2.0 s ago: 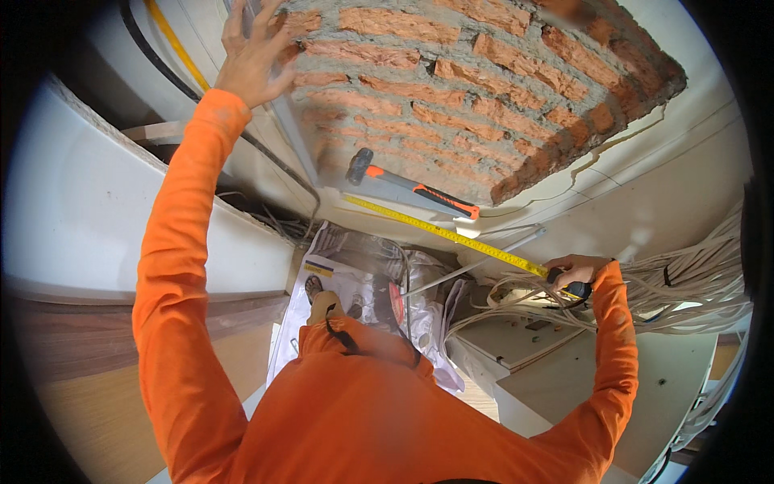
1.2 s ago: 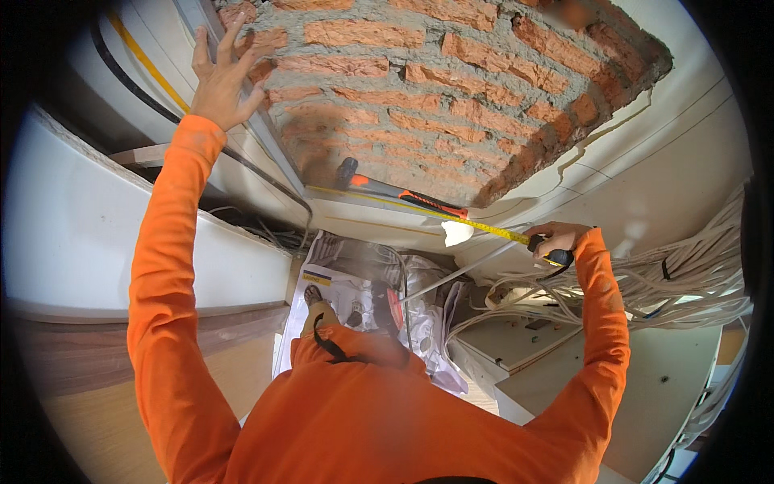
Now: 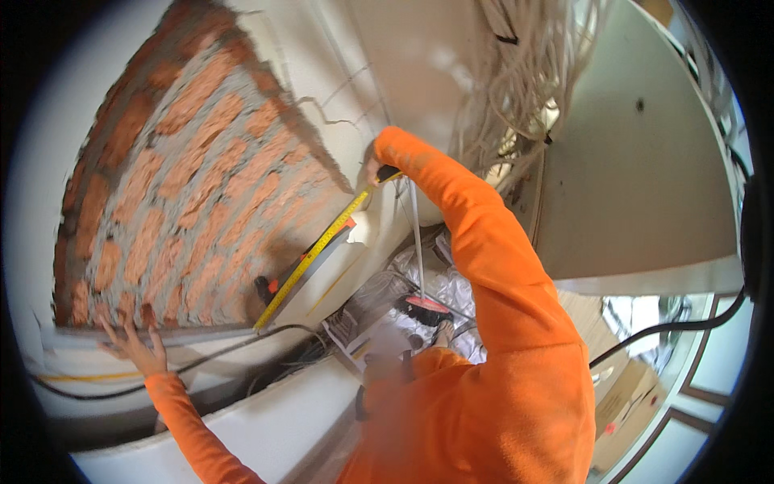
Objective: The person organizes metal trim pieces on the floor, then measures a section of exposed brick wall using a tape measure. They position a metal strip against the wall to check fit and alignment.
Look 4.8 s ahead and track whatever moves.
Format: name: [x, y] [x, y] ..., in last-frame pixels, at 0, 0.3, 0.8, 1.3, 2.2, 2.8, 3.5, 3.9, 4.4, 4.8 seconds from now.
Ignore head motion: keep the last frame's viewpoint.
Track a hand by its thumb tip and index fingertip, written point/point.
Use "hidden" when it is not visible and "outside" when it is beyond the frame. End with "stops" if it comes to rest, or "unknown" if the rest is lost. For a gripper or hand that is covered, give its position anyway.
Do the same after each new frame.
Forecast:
yellow and black tape measure: [388, 173] [382, 177] [413, 170] [449, 224] [413, 165] [402, 160] [395, 167] stops
right hand: [378, 187]/[387, 179] [376, 187]/[382, 180] [401, 193]/[401, 190] [446, 246]/[445, 241] [407, 187]/[391, 186] [400, 179]/[380, 178] [393, 181]/[371, 183] [393, 181]/[370, 182] [390, 182]/[373, 183] [387, 188]/[375, 186]

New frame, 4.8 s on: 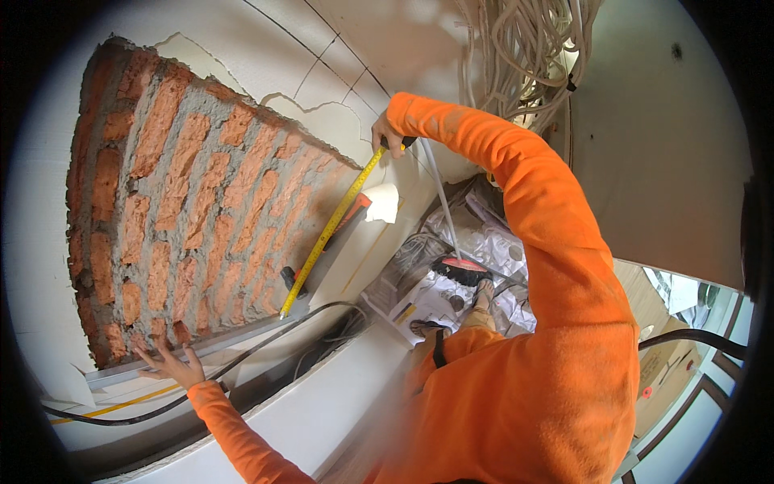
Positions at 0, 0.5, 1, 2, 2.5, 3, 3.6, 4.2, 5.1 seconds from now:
yellow and black tape measure: [403, 140] [404, 140] [404, 142] [402, 142] [456, 162] [549, 288] [503, 404] [529, 335] [445, 148]
grey metal trim strip: [193, 350] [192, 348] [192, 347] [192, 350] [190, 354] [180, 350] [176, 356] [181, 352] [186, 353]
left hand: [181, 346]/[157, 336] [181, 341]/[156, 334] [180, 341]/[157, 332] [182, 339]/[157, 331] [172, 338]/[164, 331] [171, 333]/[164, 323] [165, 339]/[152, 342] [166, 337]/[155, 333] [162, 346]/[151, 340]
right hand: [399, 159]/[387, 157] [404, 154]/[383, 157] [402, 156]/[386, 155] [400, 158]/[392, 152] [459, 184]/[434, 174] [541, 310]/[523, 277] [494, 412]/[487, 390] [520, 358]/[510, 317] [447, 173]/[423, 163]

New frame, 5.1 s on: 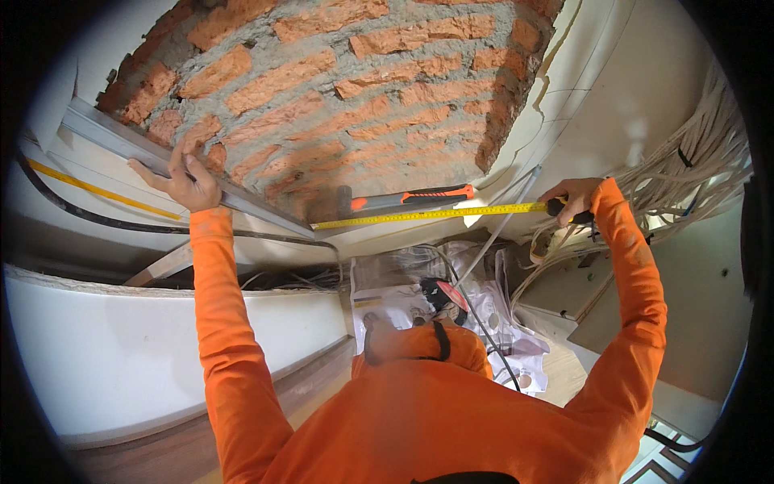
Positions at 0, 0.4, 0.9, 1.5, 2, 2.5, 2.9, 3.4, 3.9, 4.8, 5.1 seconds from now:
yellow and black tape measure: [571, 212] [549, 189] [543, 183] [542, 180] [550, 173] [535, 174] [526, 174] stops
grey metal trim strip: [208, 185] [203, 180] [213, 183] [204, 189] [208, 186] [221, 197] stops
left hand: [187, 155]/[182, 138] [184, 157]/[179, 142] [187, 156]/[176, 145] [182, 161]/[174, 150] [186, 158]/[177, 147] [181, 155]/[171, 145] [177, 154]/[167, 142] [174, 154]/[161, 143] stops
right hand: [564, 228]/[543, 207] [543, 203]/[519, 188] [540, 195]/[518, 182] [540, 194]/[516, 180] [548, 187]/[524, 172] [530, 184]/[508, 171] [521, 183]/[501, 171] stops

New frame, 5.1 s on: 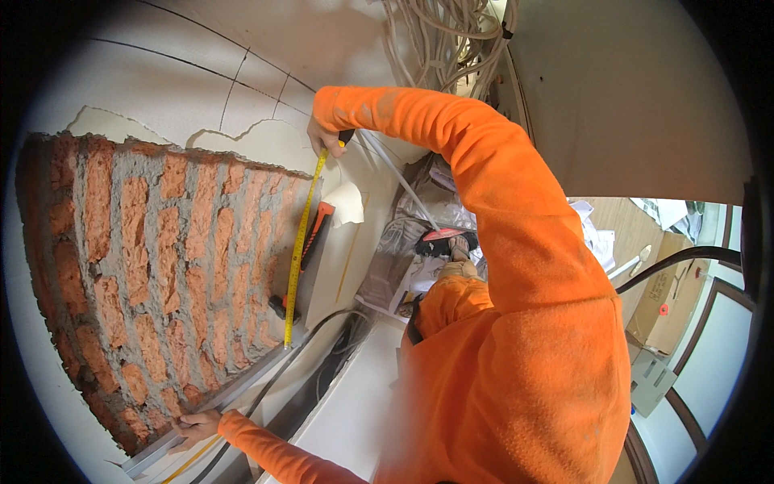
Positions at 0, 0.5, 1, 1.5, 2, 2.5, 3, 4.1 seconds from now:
yellow and black tape measure: [343, 137] [344, 136] [344, 138] [345, 137] [357, 131] [461, 196] [535, 334] [575, 457]
grey metal trim strip: [218, 403] [215, 400] [216, 402] [216, 400] [211, 397] [196, 419] [191, 422] [195, 409]
left hand: [177, 419]/[168, 418] [176, 415]/[165, 415] [176, 416]/[168, 416] [176, 416]/[167, 417] [177, 409]/[170, 413] [180, 416]/[169, 416] [180, 410]/[170, 412] [171, 399]/[160, 410]
right hand: [346, 152]/[330, 156] [347, 150]/[333, 154] [346, 151]/[331, 158] [347, 151]/[333, 154] [362, 145]/[343, 155] [475, 224]/[444, 208] [510, 349]/[514, 340] [586, 475]/[627, 420]

